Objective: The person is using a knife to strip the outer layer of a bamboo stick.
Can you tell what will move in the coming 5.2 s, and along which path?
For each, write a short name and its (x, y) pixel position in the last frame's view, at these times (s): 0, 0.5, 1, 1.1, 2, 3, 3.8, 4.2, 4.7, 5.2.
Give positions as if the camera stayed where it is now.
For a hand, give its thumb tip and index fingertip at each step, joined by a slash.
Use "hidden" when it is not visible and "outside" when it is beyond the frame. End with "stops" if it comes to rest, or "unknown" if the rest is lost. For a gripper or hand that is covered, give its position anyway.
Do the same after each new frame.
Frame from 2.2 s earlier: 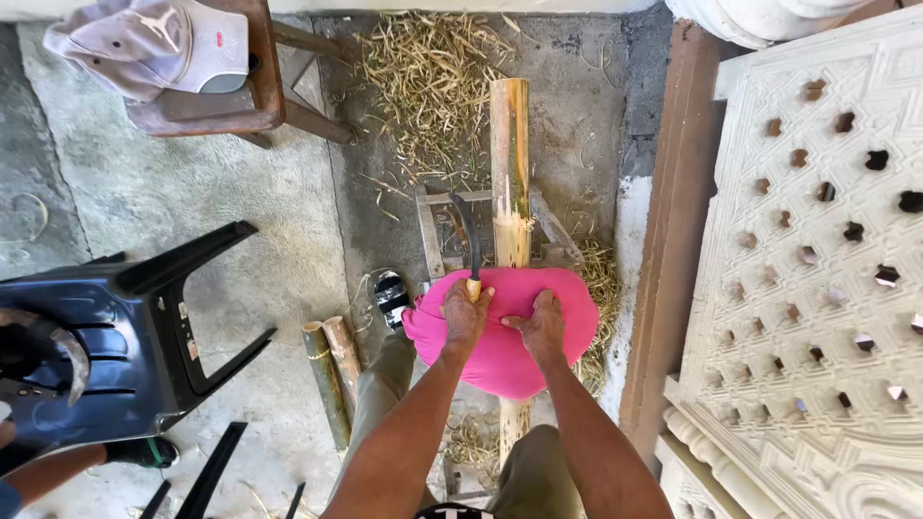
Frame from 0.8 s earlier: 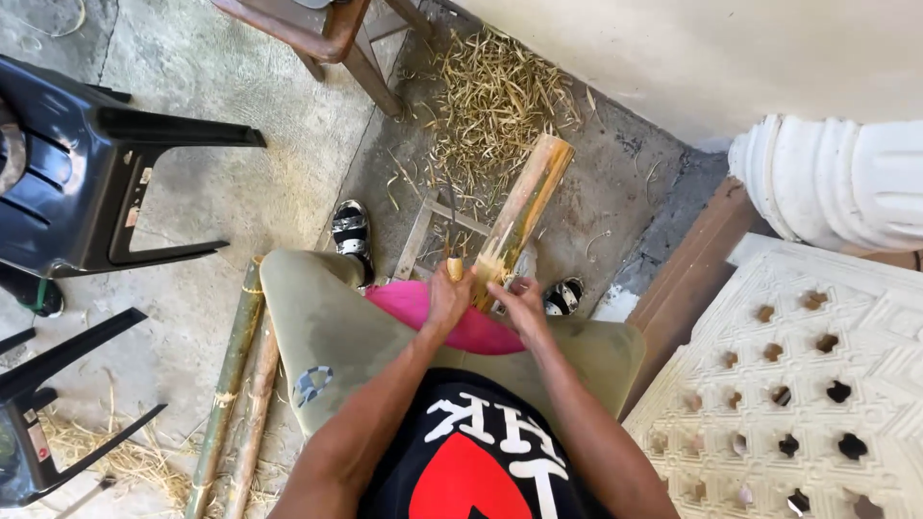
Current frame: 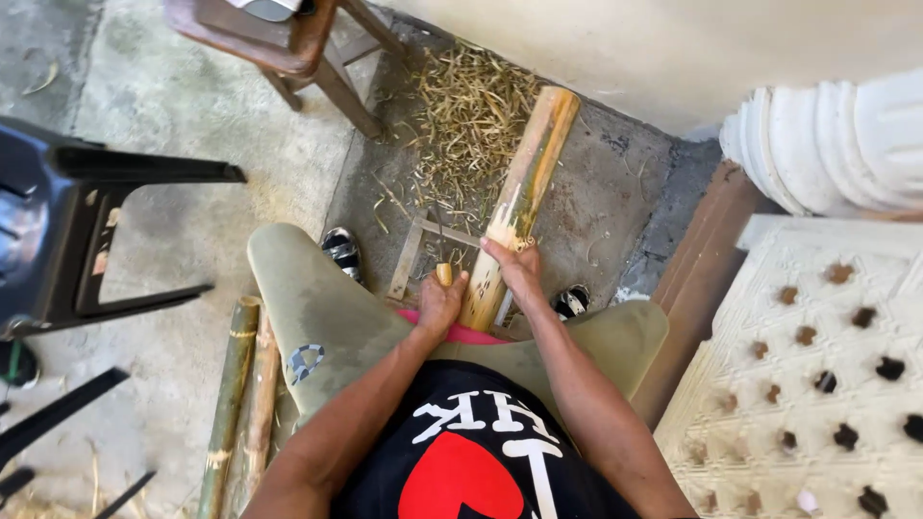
curved knife: (441, 252) (427, 261) (407, 245) (409, 245) (399, 239) (510, 265) (514, 222) (507, 249) (515, 213) (509, 243)
left hand: (466, 274)/(454, 277) (450, 281)/(434, 286) (431, 278)/(418, 287) (431, 278)/(417, 286) (425, 266)/(413, 279) (462, 246)/(482, 233) (487, 190)/(487, 189) (473, 215)/(479, 210) (489, 188)/(492, 184) (477, 203)/(482, 201)
right hand: (485, 246)/(495, 241) (527, 245)/(538, 249) (543, 212)/(562, 220) (544, 208)/(557, 214) (528, 241)/(529, 260) (591, 263)/(559, 280) (568, 223)/(564, 230) (555, 252)/(553, 257) (571, 215)/(567, 226) (560, 243)/(559, 248)

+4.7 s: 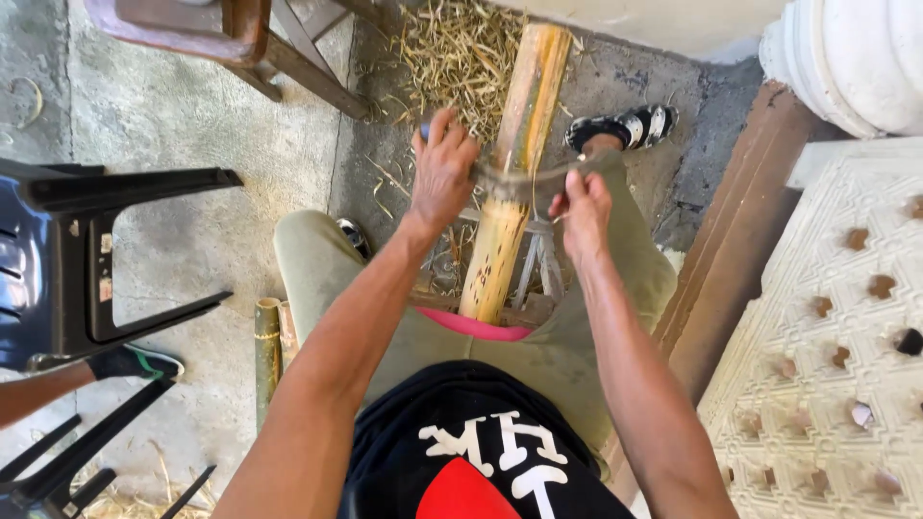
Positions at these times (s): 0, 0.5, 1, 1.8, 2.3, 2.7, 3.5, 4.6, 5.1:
curved knife: (505, 183) (504, 217) (500, 169) (518, 105) (506, 208) (509, 219) (516, 214) (517, 191) (516, 154)
left hand: (468, 161)/(469, 156) (459, 180)/(462, 178) (463, 150)/(465, 146) (477, 81)/(479, 77) (466, 179)/(470, 177) (473, 190)/(475, 195) (483, 183)/(488, 186) (486, 157)/(491, 155) (479, 123)/(481, 120)
right hand: (571, 171)/(569, 184) (564, 206)/(563, 212) (568, 161)/(566, 170) (595, 87)/(592, 94) (563, 204)/(561, 211) (564, 217)/(560, 223) (572, 220)/(564, 227) (579, 190)/(572, 203) (582, 156)/(573, 163)

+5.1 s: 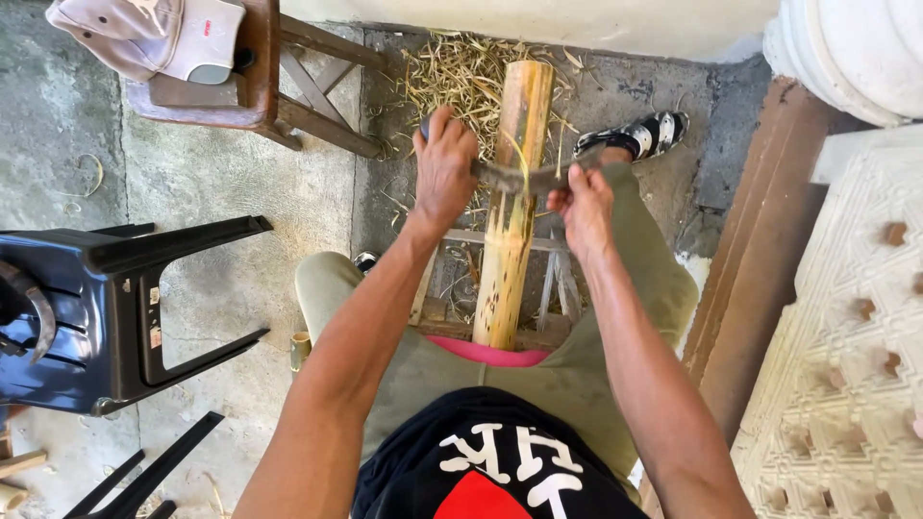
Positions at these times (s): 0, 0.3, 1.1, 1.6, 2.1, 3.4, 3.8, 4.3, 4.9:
curved knife: (508, 177) (504, 215) (522, 44) (504, 219) (508, 117) (526, 51) (508, 205) (502, 208) (520, 71)
left hand: (467, 153)/(468, 150) (461, 186)/(462, 182) (482, 21)/(477, 22) (461, 198)/(460, 188) (460, 94)/(460, 88) (481, 22)/(480, 17) (463, 181)/(465, 183) (459, 186)/(455, 182) (466, 59)/(466, 49)
right hand: (575, 170)/(567, 179) (568, 207)/(561, 215) (597, 27)/(583, 34) (564, 200)/(559, 207) (580, 86)/(570, 93) (600, 41)/(587, 47) (574, 185)/(567, 191) (568, 187)/(560, 192) (595, 36)/(586, 48)

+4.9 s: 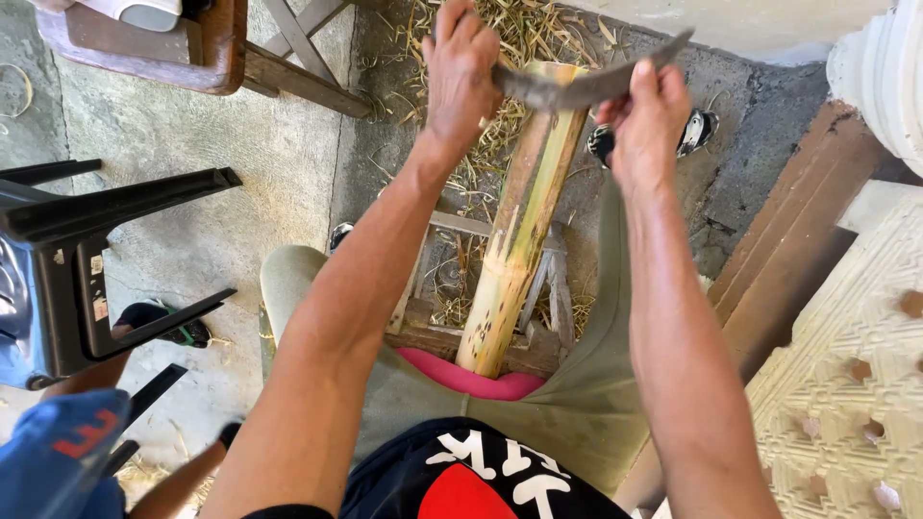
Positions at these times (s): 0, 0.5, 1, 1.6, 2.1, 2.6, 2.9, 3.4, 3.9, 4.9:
curved knife: (548, 92) (505, 273) (520, 169) (509, 241) (511, 226) (541, 41) (525, 168) (561, 51) (452, 152) (501, 279)
partly peeled bamboo pole: (512, 252) (512, 252) (512, 252) (512, 252) (512, 252) (512, 252) (512, 252) (512, 252) (512, 266) (506, 284)
left hand: (486, 67)/(488, 58) (459, 238)/(453, 236) (468, 145)/(466, 144) (459, 221)/(459, 217) (462, 200)/(457, 201) (485, 47)/(484, 36) (463, 129)/(466, 131) (490, 23)/(496, 13) (421, 169)/(410, 170) (453, 247)/(452, 248)
right hand: (646, 63)/(632, 75) (574, 249)/(568, 256) (604, 136)/(594, 143) (582, 214)/(577, 223) (586, 195)/(580, 205) (652, 2)/(643, 27) (612, 140)/(607, 144) (656, 20)/(639, 30) (491, 255)/(536, 225) (578, 263)/(570, 272)

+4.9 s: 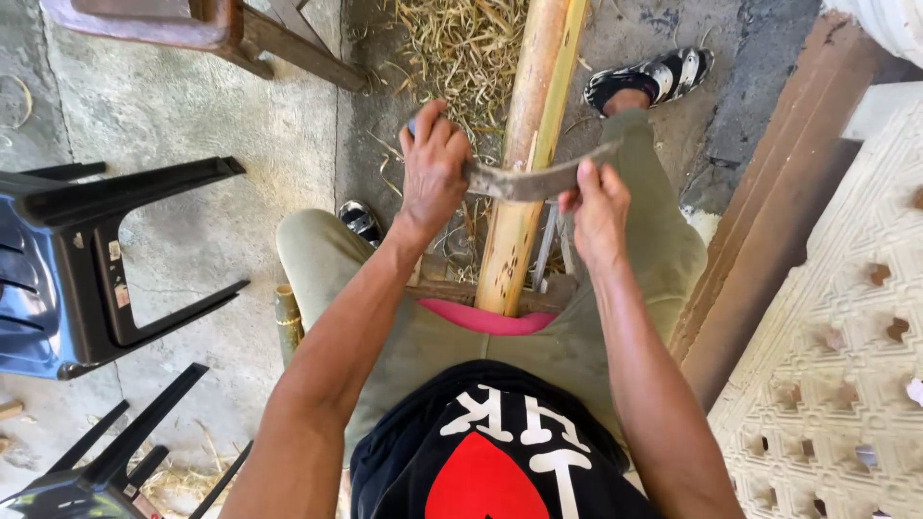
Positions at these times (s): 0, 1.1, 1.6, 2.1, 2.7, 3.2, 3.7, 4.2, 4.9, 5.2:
curved knife: (512, 185) (510, 179) (504, 232) (506, 163) (503, 242) (497, 187) (501, 139) (503, 173) (517, 65) outside
left hand: (463, 153)/(463, 150) (464, 146)/(464, 146) (459, 214)/(460, 205) (454, 145)/(457, 141) (446, 211)/(449, 203) (452, 170)/(447, 171) (450, 115)/(448, 116) (449, 153)/(450, 149) (461, 41)/(461, 33) outside
right hand: (586, 164)/(578, 176) (587, 156)/(577, 164) (574, 214)/(567, 222) (584, 120)/(578, 135) (570, 218)/(564, 225) (571, 146)/(563, 160) (578, 102)/(572, 116) (578, 142)/(570, 155) (607, 18)/(597, 33) outside

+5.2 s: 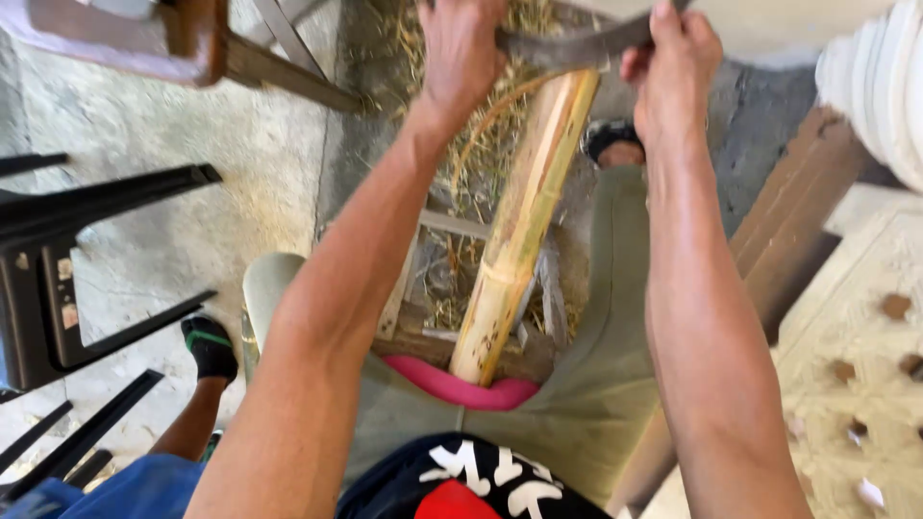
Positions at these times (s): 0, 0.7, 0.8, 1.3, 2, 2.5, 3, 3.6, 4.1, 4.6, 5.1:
curved knife: (555, 50) (523, 203) (535, 164) (526, 194) (565, 99) (512, 248) (539, 161) (526, 207) (535, 173) (535, 189) (542, 187)
left hand: (486, 27)/(497, 21) (493, 157)/(472, 171) (504, 115)/(483, 129) (496, 151)/(478, 164) (522, 45)/(515, 52) (480, 201)/(469, 211) (505, 105)/(494, 118) (488, 160)/(481, 173) (499, 117)/(492, 132) (491, 146)/(490, 154) (516, 130)/(500, 143)
right hand: (667, 0)/(659, 30) (608, 186)/(597, 191) (627, 140)/(613, 150) (616, 172)/(608, 182) (668, 77)/(651, 86) (593, 237)/(583, 242) (629, 149)/(618, 153) (612, 193)/(600, 200) (626, 161)/(615, 165) (620, 175)/(610, 183) (631, 182)/(619, 187)

